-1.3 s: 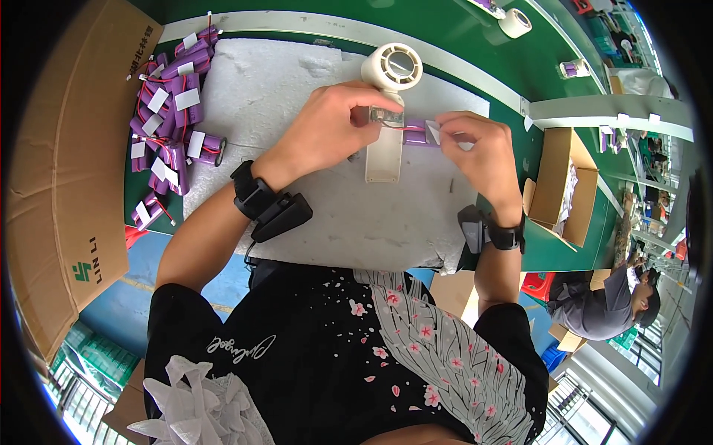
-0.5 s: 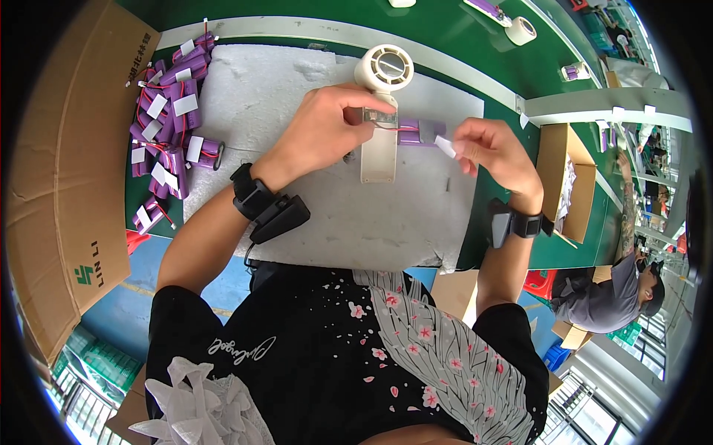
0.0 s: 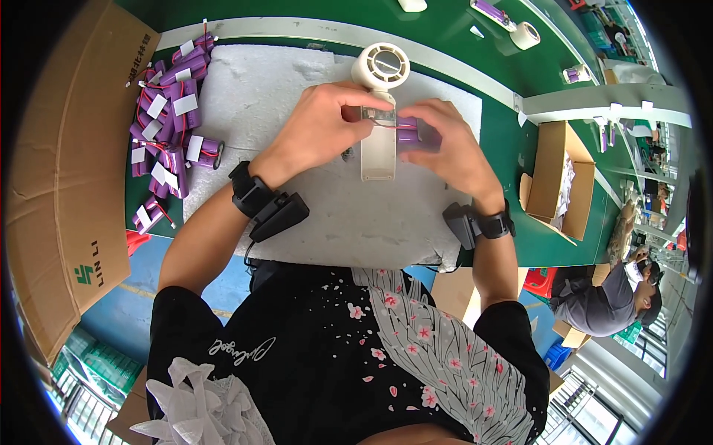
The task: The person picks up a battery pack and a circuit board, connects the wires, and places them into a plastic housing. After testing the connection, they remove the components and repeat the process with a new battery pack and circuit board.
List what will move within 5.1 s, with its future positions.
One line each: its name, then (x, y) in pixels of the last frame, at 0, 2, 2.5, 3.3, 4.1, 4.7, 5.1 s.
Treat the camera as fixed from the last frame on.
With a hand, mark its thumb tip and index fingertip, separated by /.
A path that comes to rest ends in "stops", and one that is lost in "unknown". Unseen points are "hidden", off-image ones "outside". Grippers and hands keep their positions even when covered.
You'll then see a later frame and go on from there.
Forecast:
white handheld fan housing: (379, 102) (375, 105) (376, 103) (376, 103) (376, 103) (373, 107) outside
purple battery pack: (416, 133) (383, 156) (380, 152) (374, 150) (374, 149) (371, 154) (513, 4)
left hand: (363, 124)/(387, 108) (374, 122)/(394, 104) (363, 119)/(396, 106) (358, 118)/(397, 106) (369, 149)/(389, 112) (373, 147)/(394, 108) (356, 85)/(362, 49)
right hand: (408, 148)/(403, 113) (387, 189)/(384, 130) (391, 188)/(386, 142) (387, 185)/(383, 142) (378, 175)/(385, 118) (384, 182)/(383, 125) (409, 73)/(418, 31)

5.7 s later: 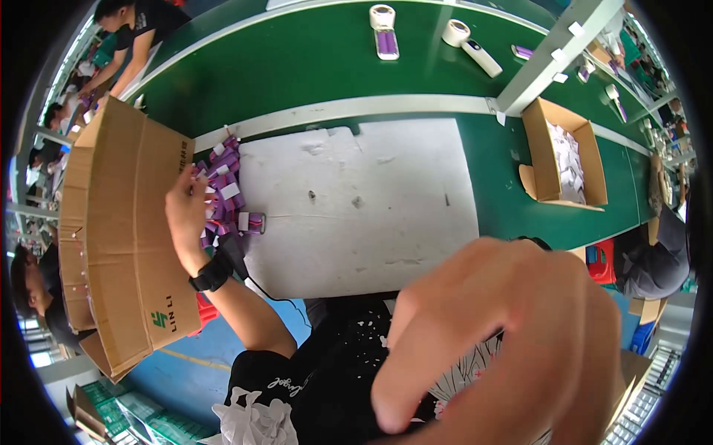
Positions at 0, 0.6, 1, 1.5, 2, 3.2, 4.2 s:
purple battery pack: hidden hidden (408, 156) (404, 153) (386, 137) (378, 144) (389, 146)
white adhesive backing paper: hidden hidden (403, 157) (410, 159) (387, 143) (379, 149) hidden
left hand: (201, 180)/(195, 167) (263, 142)/(272, 129) (382, 135)/(375, 107) (410, 167)/(414, 155) (371, 143)/(381, 131) (374, 152)/(380, 134) (384, 139)/(403, 133)
right hand: (469, 423)/(472, 414) (378, 167)/(372, 139) (396, 132)/(392, 132) (418, 134)/(403, 133) (401, 144)/(393, 133) (402, 133)/(404, 140) (395, 158)/(390, 176)

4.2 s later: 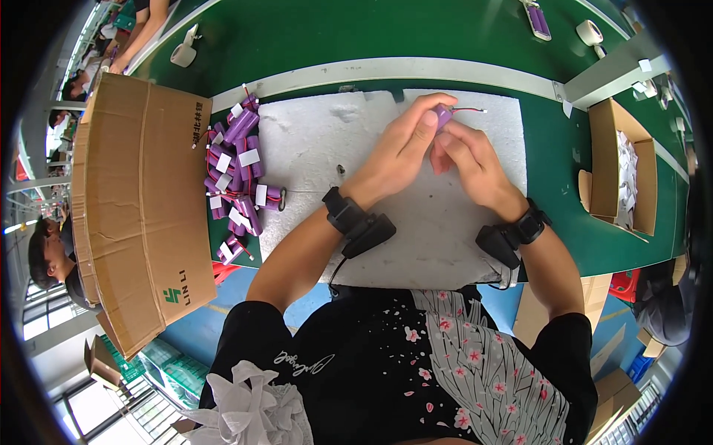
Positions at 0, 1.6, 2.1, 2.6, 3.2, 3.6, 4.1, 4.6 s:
purple battery pack: (439, 119) (436, 118) (435, 118) (433, 116) (436, 117) (430, 120) (379, 104) (393, 99)
white adhesive backing paper: hidden hidden hidden (429, 135) (432, 135) (497, 108) (573, 81) (599, 142)
left hand: (434, 112)/(456, 105) (427, 110)/(449, 103) (424, 108)/(449, 102) (421, 105)/(446, 102) (428, 108)/(445, 101) (438, 118)/(447, 97) (373, 79)/(383, 67) (391, 79)/(404, 75)
right hand: (444, 135)/(436, 155) (439, 133)/(437, 157) (440, 134)/(436, 157) (436, 139)/(432, 158) (436, 135)/(431, 151) (445, 135)/(438, 146) (553, 88)/(541, 87) (507, 100)/(498, 91)

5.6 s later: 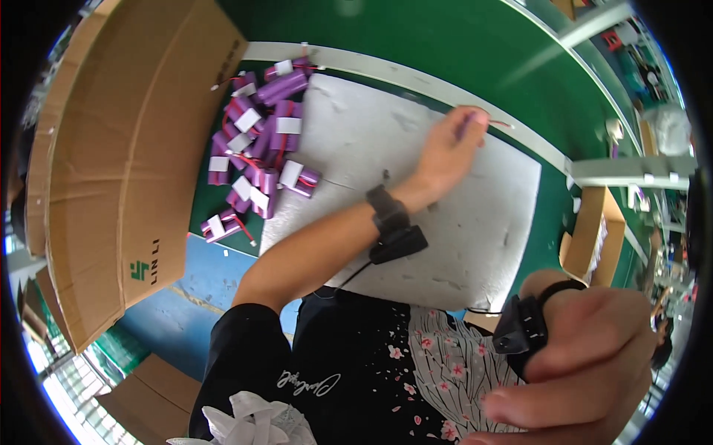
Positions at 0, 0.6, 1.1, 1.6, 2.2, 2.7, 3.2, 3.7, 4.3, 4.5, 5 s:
purple battery pack: (466, 127) (396, 79) (406, 75) (397, 60) (452, 76) (511, 160) (467, 183) (466, 191) stops
white handheld fan housing: outside outside outside (479, 186) (464, 177) stops
small green circuit board: hidden hidden hidden (459, 168) (433, 176) (433, 176) (430, 165) (439, 173) (432, 175) stops
left hand: (476, 111)/(478, 119) (404, 70)/(401, 65) (422, 72)/(396, 56) (418, 65)/(392, 38) (470, 97)/(450, 46) (475, 165)/(485, 130) (426, 179)/(436, 161) (433, 190)/(446, 170) (416, 177)/(440, 178) (429, 181)/(447, 177) (428, 188)/(442, 176)
right hand: outside outside outside (516, 177)/(494, 162) (490, 153)/(489, 132) (478, 172)/(485, 141) (447, 183)/(460, 171) (444, 180)/(455, 177) (442, 184)/(448, 177) stops

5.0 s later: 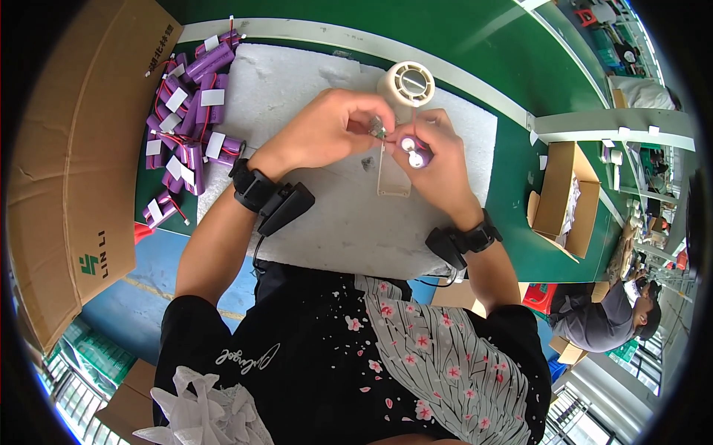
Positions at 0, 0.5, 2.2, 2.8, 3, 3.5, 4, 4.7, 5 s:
purple battery pack: (416, 151) (447, 149) (430, 160) (427, 165) (428, 166) (429, 154) (436, 154) (433, 152) (438, 161)
small green circuit board: (378, 128) (377, 128) (380, 118) (381, 119) (384, 125) (402, 132) (406, 130) (407, 135) (404, 138)
left hand: (373, 147)/(387, 133) (379, 146)/(386, 135) (377, 141)/(394, 111) (377, 141)/(395, 113) (375, 143)/(397, 116) (381, 145)/(408, 124) (380, 139)/(397, 124) stops
right hand: (390, 148)/(396, 135) (415, 143)/(419, 127) (400, 145)/(395, 133) (399, 147)/(394, 136) (398, 149)/(393, 138) (394, 141)/(410, 119) (398, 143)/(415, 120) (400, 143)/(408, 117) (409, 150)/(410, 127)

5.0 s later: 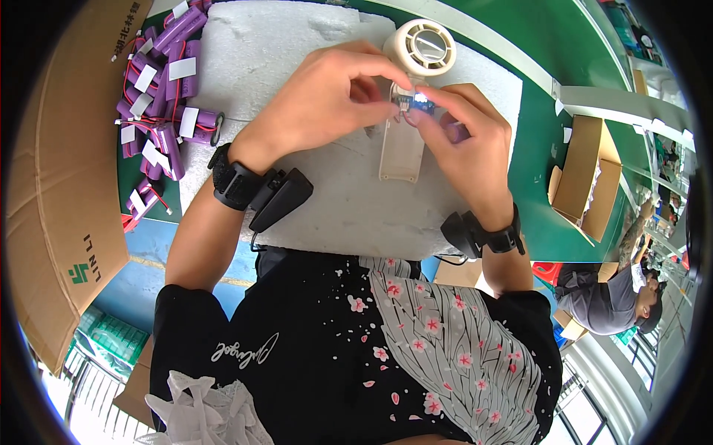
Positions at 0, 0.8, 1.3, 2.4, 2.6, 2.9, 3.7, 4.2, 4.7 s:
left hand: (392, 112)/(410, 92) (385, 104)/(413, 83) (387, 103)/(415, 82) (390, 106)/(421, 85) (390, 105)/(423, 83) (386, 102)/(420, 88) (388, 102)/(411, 86) stops
right hand: (420, 116)/(422, 89) (417, 109)/(426, 93) (421, 104)/(428, 89) (426, 107)/(429, 89) (426, 104)/(429, 86) (425, 101)/(427, 80) (426, 108)/(421, 87) stops

